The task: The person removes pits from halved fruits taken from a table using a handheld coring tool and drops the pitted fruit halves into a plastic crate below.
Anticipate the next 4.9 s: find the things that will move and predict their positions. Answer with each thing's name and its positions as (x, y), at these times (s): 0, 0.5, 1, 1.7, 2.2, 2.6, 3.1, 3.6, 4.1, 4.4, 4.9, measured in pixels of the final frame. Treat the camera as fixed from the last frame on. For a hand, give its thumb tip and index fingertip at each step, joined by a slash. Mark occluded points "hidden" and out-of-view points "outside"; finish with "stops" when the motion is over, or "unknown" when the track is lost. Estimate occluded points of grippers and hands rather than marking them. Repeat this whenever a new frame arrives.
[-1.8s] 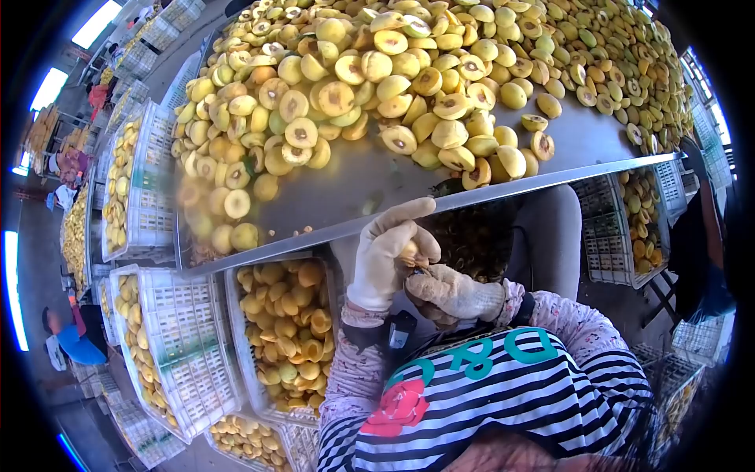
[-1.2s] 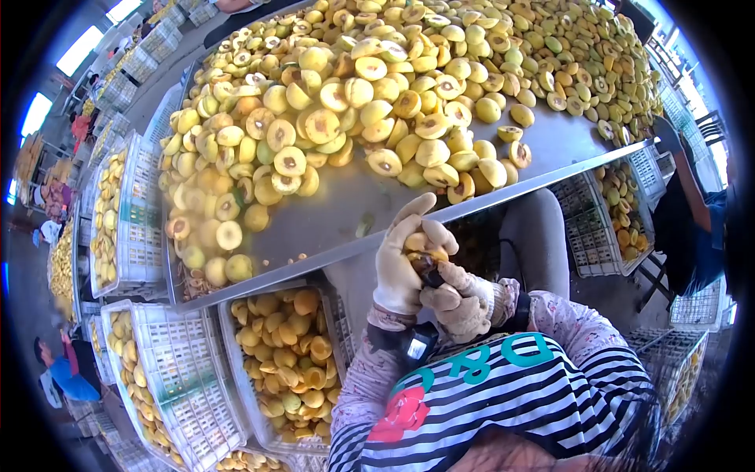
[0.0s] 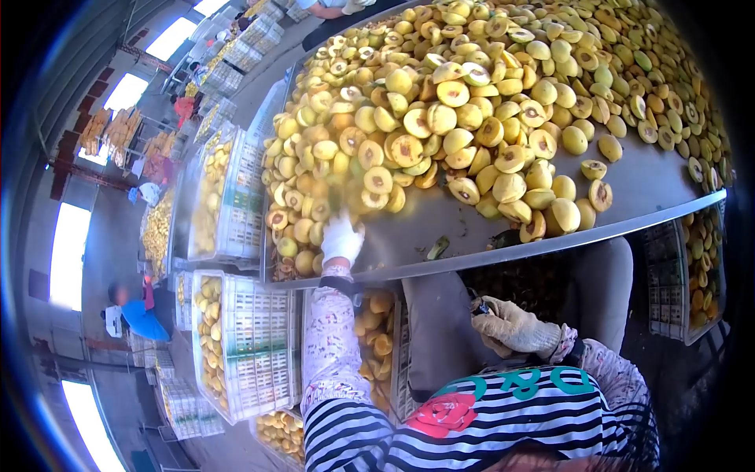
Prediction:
metal coring tool: (478, 306) (472, 293) (472, 304) (493, 302) (475, 350) (473, 319) (504, 267) (495, 280) (469, 298) (471, 300) (482, 303)
yellow peach half: hidden (457, 285) (462, 290) (478, 295) (466, 304) (472, 290) hidden hidden hidden hidden hidden
yellow peach half: hidden (365, 229) (365, 229) (365, 229) (365, 229) (365, 229) (365, 229) (366, 227) (450, 287) (459, 282) (478, 285)
left hand: (359, 224)/(343, 205) (434, 272)/(459, 258) (444, 271)/(469, 268) (471, 263)/(497, 280) (460, 275)/(485, 292) (455, 284)/(478, 269) (344, 329)/(333, 323) (372, 232)/(363, 212) (420, 273)/(456, 261) (438, 282)/(456, 259) (472, 267)/(483, 245)
right hand: (476, 320)/(479, 325) (464, 304)/(458, 310) (463, 315)/(454, 319) (484, 316)/(498, 335) (467, 358)/(487, 360) (493, 316)/(492, 358) (511, 273)/(505, 307) (494, 296)/(502, 318) (458, 314)/(455, 312) (460, 318)/(455, 326) (472, 312)/(473, 324)

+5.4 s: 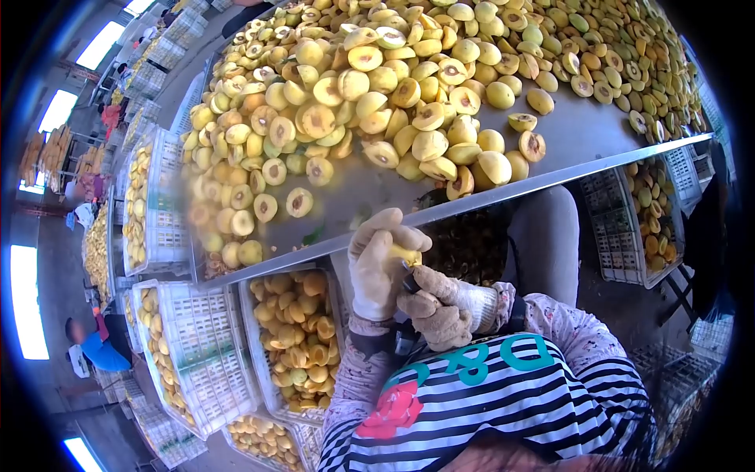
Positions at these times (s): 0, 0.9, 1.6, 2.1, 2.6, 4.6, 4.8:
metal coring tool: (409, 280) (443, 229) (394, 263) (407, 266) (416, 259) (399, 272) (397, 266)
yellow peach half: (405, 254) (425, 239) hidden hidden hidden hidden hidden
yellow peach half: (265, 206) (265, 206) (265, 206) (284, 205) (392, 246) (298, 297) hidden
left hand: (380, 233)/(393, 208) (422, 245)/(421, 224) (265, 336)/(262, 337) (286, 204)/(278, 194) (361, 228)/(375, 224) (275, 290)/(278, 276) (280, 346)/(268, 345)
right hand: (419, 264)/(432, 306) (429, 246)/(425, 231) (392, 285)/(398, 282) (405, 289)/(407, 285) (403, 279)/(402, 275) (404, 280)/(423, 307) (399, 278)/(416, 298)

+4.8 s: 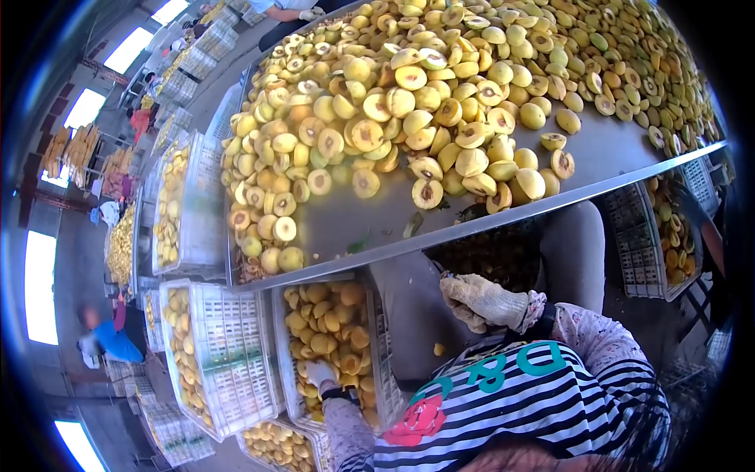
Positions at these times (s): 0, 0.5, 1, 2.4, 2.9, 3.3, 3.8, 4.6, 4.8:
metal coring tool: (444, 273) (499, 226) (467, 267) (483, 279) (449, 254) (460, 253) (467, 263) (450, 270) (457, 266)
yellow peach half: (427, 192) (436, 190) (459, 253) (449, 253) hidden hidden hidden hidden hidden
yellow peach half: (366, 183) (366, 183) (366, 183) (366, 183) (366, 183) (366, 183) (429, 236) (436, 254) (442, 248)
left hand: (310, 354)/(298, 353) (438, 191)/(423, 175) (434, 228)/(454, 227) (434, 223)/(447, 209) (315, 352)/(301, 349) (351, 194)/(347, 176) (437, 240)/(421, 224) (413, 230)/(426, 232) (420, 227)/(429, 219)
right hand: (445, 284)/(460, 303) (494, 245)/(497, 263) (459, 278)/(457, 277) (484, 255)/(473, 285) (458, 260)/(462, 293) (461, 267)/(471, 286) (466, 278)/(466, 290) (441, 286)/(436, 288) (447, 282)/(440, 282)

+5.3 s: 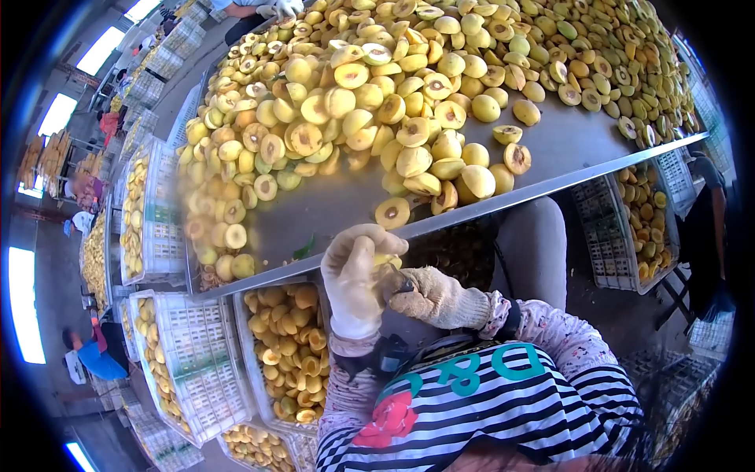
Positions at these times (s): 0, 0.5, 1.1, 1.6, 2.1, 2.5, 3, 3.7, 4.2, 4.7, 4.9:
metal coring tool: (402, 284) (398, 290) (387, 295) (391, 277) (440, 238) (421, 255) (397, 275) (399, 280) (401, 286) (403, 293) (396, 295)
yellow peach half: (393, 214) (393, 214) (393, 214) (393, 214) (393, 214) (405, 232) (376, 259) (385, 271) (393, 265) (399, 280) (395, 286)
left hand: (363, 241)/(380, 235) (367, 253)/(382, 245) (370, 253)/(389, 237) (260, 327)/(255, 321) (371, 225)/(358, 211) (396, 218)/(399, 207) (353, 249)/(374, 240) (366, 254)/(388, 248) (379, 239)/(392, 224) (393, 263)/(411, 249) (393, 268)/(417, 256)
right hand: (389, 305)/(382, 295) (382, 309)/(378, 299) (404, 282)/(412, 324) (395, 287)/(407, 309) (434, 248)/(434, 272) (416, 271)/(415, 282) (386, 293)/(380, 291) (387, 297)/(388, 294) (388, 296)/(403, 313) (394, 302)/(414, 324) (398, 300)/(416, 327)

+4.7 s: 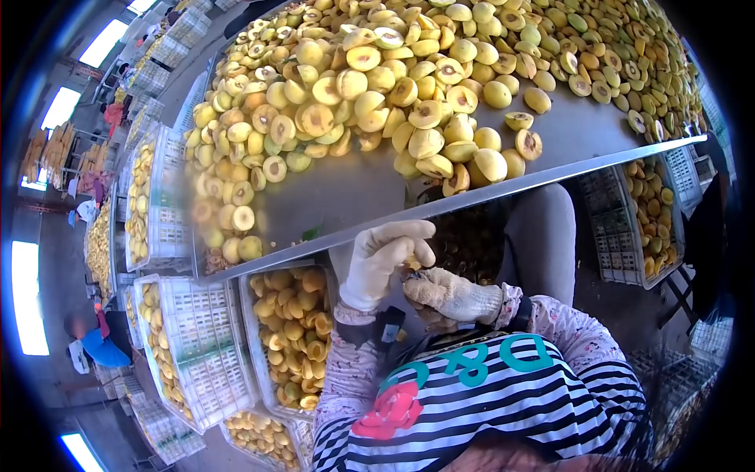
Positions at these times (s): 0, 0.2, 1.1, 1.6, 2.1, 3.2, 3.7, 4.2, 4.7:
metal coring tool: (415, 273) (409, 275) (403, 284) (402, 248) (397, 262) (434, 229) (407, 315) (414, 258) (429, 257)
yellow peach half: (412, 258) (408, 265) (365, 255) hidden hidden hidden hidden hidden hidden
yellow peach half: (434, 166) (434, 166) (434, 166) (434, 166) (434, 166) (403, 246) (376, 248) (397, 244) (418, 236)
left hand: (406, 242)/(425, 228) (407, 246)/(431, 235) (340, 233)/(350, 213) (266, 353)/(260, 350) (285, 269)/(276, 259) (384, 228)/(402, 212) (359, 234)/(374, 222) (371, 218)/(394, 215) (402, 217)/(414, 195)
right hand: (406, 282)/(425, 305) (410, 279)/(428, 308) (409, 260)/(408, 303) (404, 250)/(411, 277) (401, 266)/(413, 294) (421, 244)/(424, 227) (403, 319)/(400, 300) (403, 272)/(400, 271) (419, 275)/(408, 275)

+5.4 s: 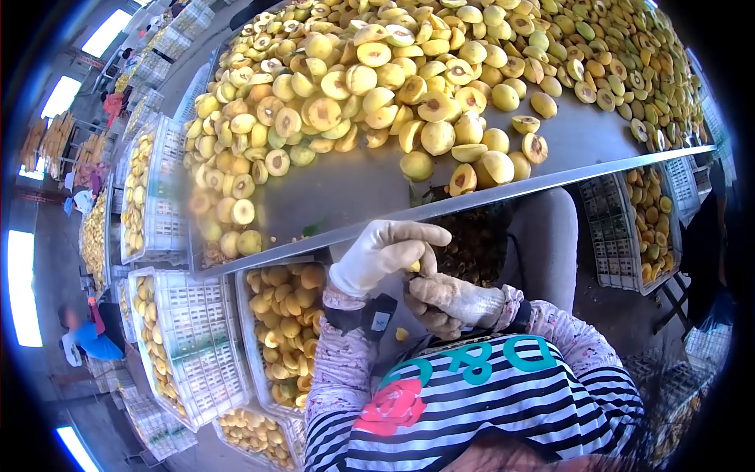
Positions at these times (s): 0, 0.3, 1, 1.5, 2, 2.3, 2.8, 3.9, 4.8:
metal coring tool: (413, 275) (407, 282) (374, 310) (371, 301) (394, 278) (401, 248) (403, 243) (425, 234) (422, 255)
yellow peach half: (413, 264) (406, 269) (382, 293) (381, 281) (382, 245) (320, 287) hidden hidden hidden
greenish-yellow peach half: (416, 165) (416, 165) (416, 165) (416, 165) (416, 165) (416, 165) (416, 165) (404, 222) (390, 237)
left hand: (419, 248)/(440, 238) (410, 255)/(435, 247) (377, 286)/(401, 275) (362, 261)/(369, 237) (350, 224)/(357, 204) (282, 277)/(284, 264) (246, 309)/(244, 307) (381, 201)/(411, 196) (384, 231)/(381, 217)
right hand: (413, 281)/(423, 308) (403, 292)/(421, 313) (377, 310)/(398, 333) (383, 295)/(396, 331) (409, 266)/(412, 309) (410, 254)/(414, 282) (405, 253)/(409, 279) (418, 246)/(408, 255) (415, 271)/(418, 284)

